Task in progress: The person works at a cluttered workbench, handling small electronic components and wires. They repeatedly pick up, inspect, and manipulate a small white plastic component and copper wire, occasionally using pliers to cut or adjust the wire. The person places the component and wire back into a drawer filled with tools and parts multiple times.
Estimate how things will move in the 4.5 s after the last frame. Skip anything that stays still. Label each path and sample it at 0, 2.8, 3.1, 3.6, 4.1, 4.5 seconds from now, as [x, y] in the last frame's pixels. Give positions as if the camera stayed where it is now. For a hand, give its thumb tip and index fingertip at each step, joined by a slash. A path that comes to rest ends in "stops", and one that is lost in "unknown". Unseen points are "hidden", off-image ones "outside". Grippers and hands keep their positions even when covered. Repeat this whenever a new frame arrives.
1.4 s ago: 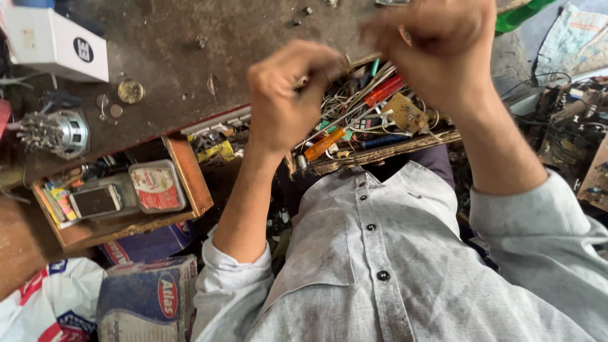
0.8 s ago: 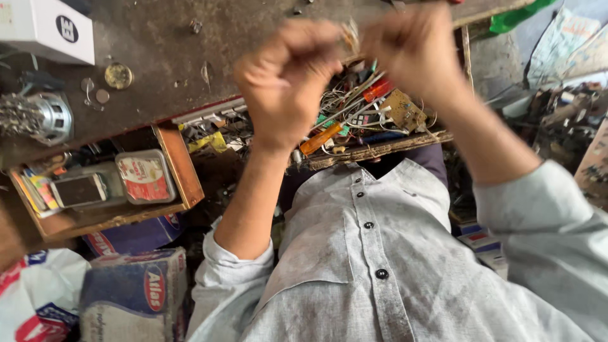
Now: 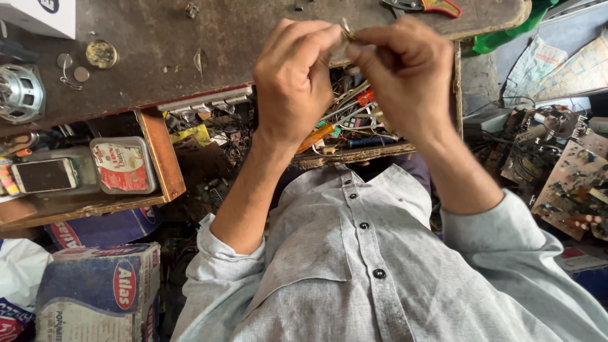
small white plastic bobbin with copper winding: [346, 32] [429, 75] outside outside outside outside
thin copper wire: [352, 39] hidden hidden [357, 4] [345, 36] [341, 42]
left hand: [326, 40]/[335, 26] [396, 74]/[400, 79] outside outside [334, 1]/outside [326, 1]/outside
right hand: [354, 54]/[362, 38] outside [361, 133]/[366, 74] [356, 45]/[360, 13] [365, 70]/[359, 57] [367, 75]/[365, 67]

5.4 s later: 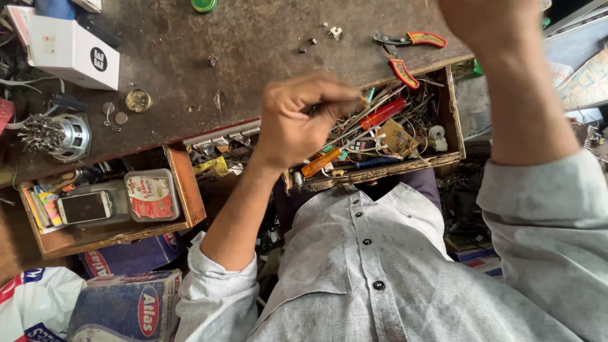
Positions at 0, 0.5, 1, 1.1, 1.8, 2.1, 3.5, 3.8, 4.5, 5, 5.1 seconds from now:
small white plastic bobbin with copper winding: [311, 26] [306, 25] [335, 55] [336, 58] [346, 84] [342, 77] [325, 69] [331, 87] [319, 73] stops
thin copper wire: hidden hidden [340, 59] [342, 62] hidden hidden [358, 58] [357, 66] [355, 59] [363, 55] [361, 58]
left hand: [349, 93]/[352, 92] [299, 36]/[296, 31] [318, 64]/[325, 53] [315, 69]/[328, 55] [338, 80]/[341, 72] [352, 83]/[349, 58] [328, 75]/[323, 65] [348, 95]/[345, 77] [325, 80]/[323, 67] [327, 81]/[321, 60] [325, 78]/[323, 54]

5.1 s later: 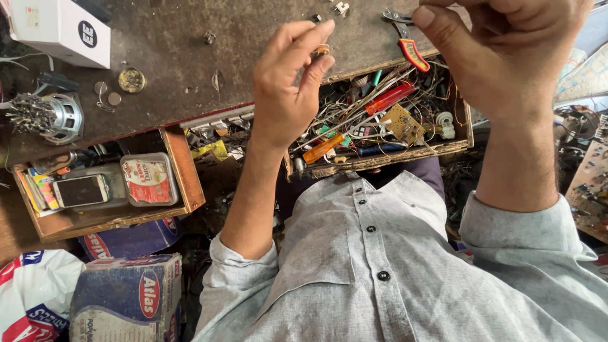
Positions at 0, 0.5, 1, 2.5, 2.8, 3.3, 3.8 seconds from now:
small white plastic bobbin with copper winding: [322, 50] [301, 43] [332, 75] [349, 84] [344, 87] [341, 92] [328, 95]
thin copper wire: [372, 33] [363, 53] [344, 83] hidden [353, 87] [356, 84] [356, 82]
left hand: [331, 56]/[330, 28] [297, 53]/[295, 33] [324, 76]/[329, 70] [354, 95]/[352, 80] [349, 96]/[345, 79] [354, 92]/[357, 73] [349, 93]/[341, 81]
right hand: [432, 16]/[448, 19] [405, 52]/[416, 41] [348, 86]/[343, 76] [364, 96]/[361, 69] [362, 92]/[361, 84] [365, 83]/[370, 81] [375, 75]/[380, 77]

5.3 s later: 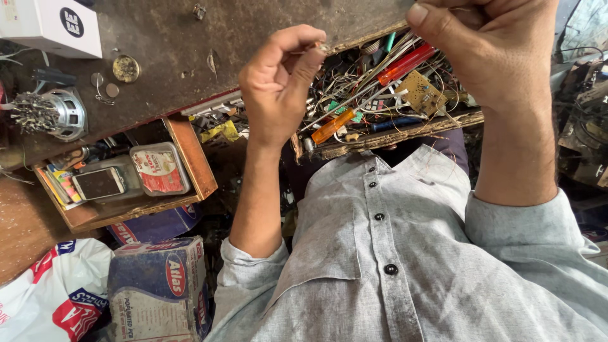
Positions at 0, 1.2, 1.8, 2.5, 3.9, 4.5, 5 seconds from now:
small white plastic bobbin with copper winding: [321, 47] [338, 49] [333, 50] [338, 54] [340, 68] [316, 67] [329, 64]
thin copper wire: [369, 30] [346, 46] [349, 47] [350, 48] [349, 76] [351, 71] [359, 53]
left hand: [321, 53]/[321, 35] [341, 54]/[343, 27] [327, 62]/[330, 46] [342, 55]/[340, 38] [335, 64]/[340, 58] [323, 74]/[315, 63] [350, 68]/[340, 55]
right hand: [417, 13]/[429, 11] [351, 51]/[356, 43] [353, 48]/[359, 44] [355, 47]/[364, 42] [356, 83]/[366, 84] [367, 66]/[376, 71] [380, 44]/[390, 44]

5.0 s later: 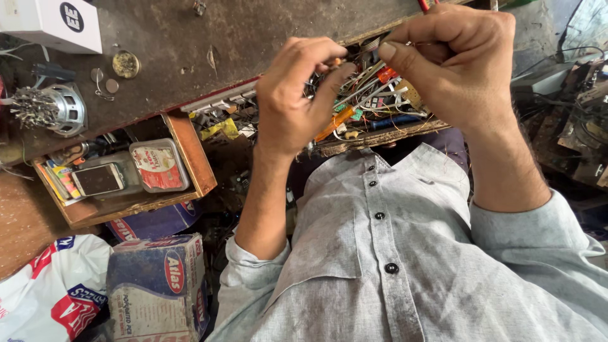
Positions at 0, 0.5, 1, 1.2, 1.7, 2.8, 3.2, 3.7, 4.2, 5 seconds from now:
small white plastic bobbin with copper winding: [333, 63] [346, 68] [310, 54] [321, 42] [324, 24] [318, 48] [309, 45] [292, 37] [333, 50] [310, 42]
thin copper wire: [364, 52] [366, 52] [359, 44] [370, 35] [372, 26] [333, 64] [331, 62] [322, 65] [327, 59] [336, 48]
left hand: [355, 67]/[344, 54] [346, 82]/[343, 57] [293, 54]/[314, 47] [340, 41]/[331, 29] [326, 28]/[325, 8] [317, 58]/[308, 38] [313, 51]/[303, 37] [296, 41]/[286, 35] [328, 59]/[319, 50] [313, 49]/[302, 43]
right hand: [386, 43]/[396, 44] [380, 38]/[388, 41] [386, 30]/[391, 35] [397, 30]/[401, 32] [406, 17]/[409, 22] [344, 69]/[349, 64] [347, 70]/[351, 67] [352, 75]/[355, 74] [330, 75]/[321, 43] [352, 59]/[358, 62]

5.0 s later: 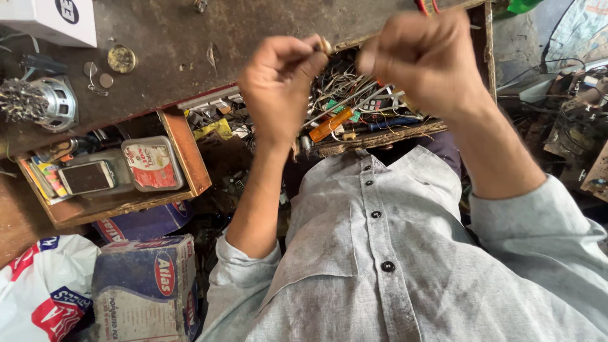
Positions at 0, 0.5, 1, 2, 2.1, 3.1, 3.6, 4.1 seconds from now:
small white plastic bobbin with copper winding: [322, 46] [315, 46] [337, 56] [329, 50] [331, 45] [323, 40] [295, 31] [331, 69]
thin copper wire: [347, 52] hidden hidden [344, 52] [340, 68] [338, 85] [337, 84] hidden
left hand: [325, 52]/[314, 46] [314, 47]/[305, 48] [338, 55]/[324, 60] [329, 60]/[319, 63] [327, 54]/[316, 56] [317, 50]/[297, 51] [295, 39]/[282, 47] [326, 75]/[321, 89]
right hand: [362, 64]/[368, 66] [376, 62]/[380, 63] [399, 19]/[403, 22] [356, 63]/[361, 62] [350, 75]/[355, 72] [370, 114]/[367, 110] [383, 124]/[383, 119] [433, 5]/[420, 6]

